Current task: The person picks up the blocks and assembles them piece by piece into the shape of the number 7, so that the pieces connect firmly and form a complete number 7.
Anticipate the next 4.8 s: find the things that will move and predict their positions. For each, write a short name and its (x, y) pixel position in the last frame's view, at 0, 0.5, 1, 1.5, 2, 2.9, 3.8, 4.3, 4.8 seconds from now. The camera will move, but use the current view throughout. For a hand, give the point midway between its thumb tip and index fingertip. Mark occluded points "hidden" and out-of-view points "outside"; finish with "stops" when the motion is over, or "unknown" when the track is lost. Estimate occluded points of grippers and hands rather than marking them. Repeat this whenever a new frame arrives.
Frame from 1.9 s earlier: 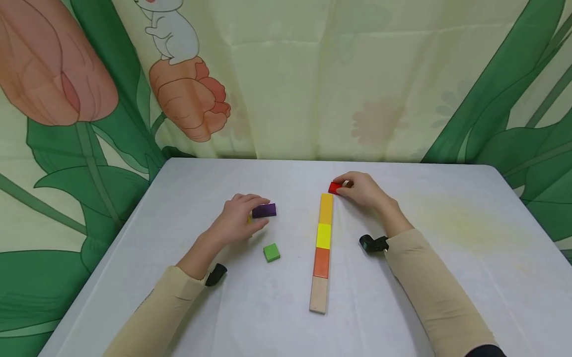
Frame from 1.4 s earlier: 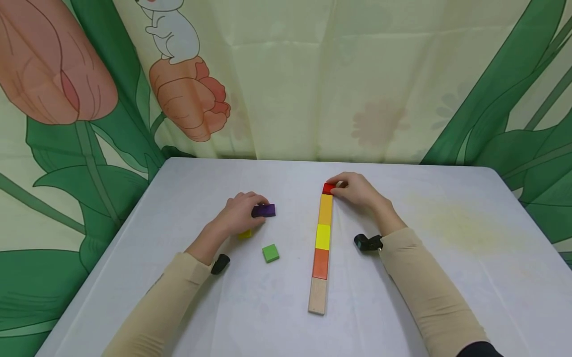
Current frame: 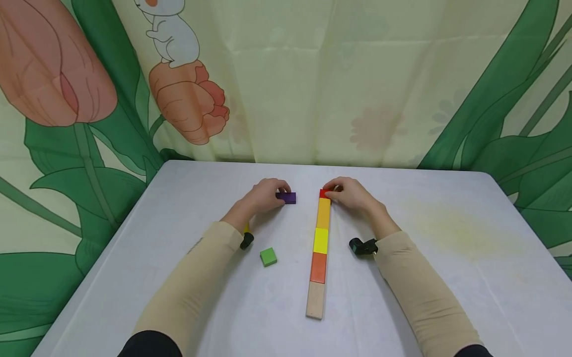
purple rectangular block: (286, 197) (299, 195) (305, 194) (308, 193) stops
left hand: (290, 198) (303, 196) (308, 194) stops

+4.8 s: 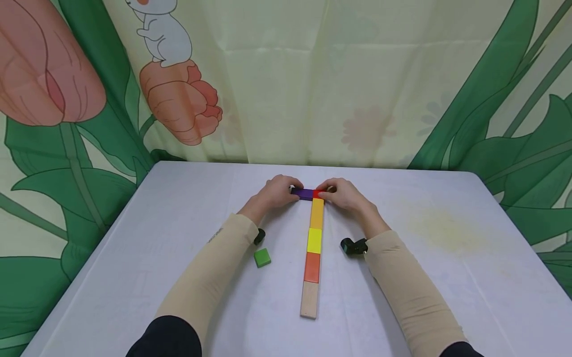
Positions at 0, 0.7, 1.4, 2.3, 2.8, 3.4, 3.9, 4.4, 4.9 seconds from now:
left hand: (304, 194) (304, 193) (288, 195) (256, 212) (251, 217) (252, 221) (250, 222) (245, 233) (242, 233)
right hand: (321, 193) (321, 192) (313, 191) (307, 195) stops

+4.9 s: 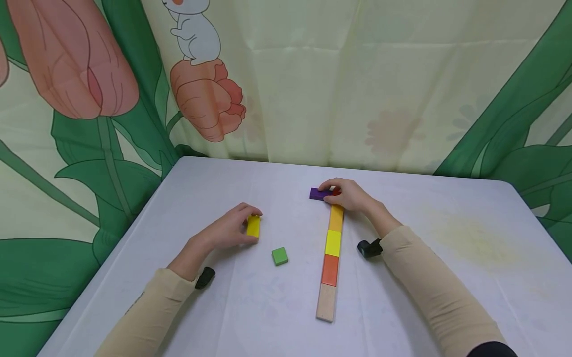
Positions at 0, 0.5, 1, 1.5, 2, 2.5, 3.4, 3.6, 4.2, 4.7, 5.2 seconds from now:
yellow rectangular block: (254, 227) (256, 223) (272, 209) (286, 199) (289, 198) (292, 197) (297, 192) stops
left hand: (262, 230) (263, 225) (279, 211) (293, 201) (292, 199) (295, 198) (301, 192) (303, 192) (304, 191) (305, 191) (299, 190)

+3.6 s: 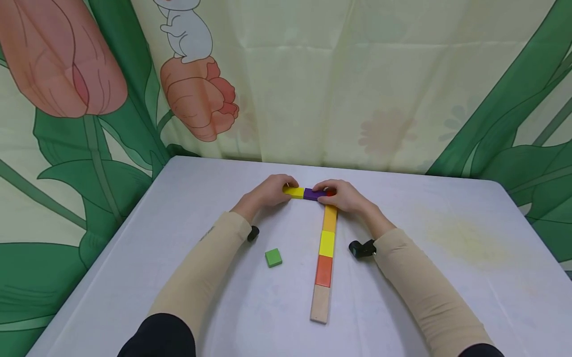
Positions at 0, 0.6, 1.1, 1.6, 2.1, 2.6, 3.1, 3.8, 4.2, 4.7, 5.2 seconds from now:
small green square block: (273, 258) (273, 258) (273, 258) (273, 258) (273, 258) (273, 257) (271, 250) (265, 230) (265, 218) (266, 207) (266, 197)
left hand: (297, 192) (298, 191) (299, 191) (293, 191) (283, 244) (279, 261) (275, 255) (269, 233) (268, 220) (269, 208) (269, 198)

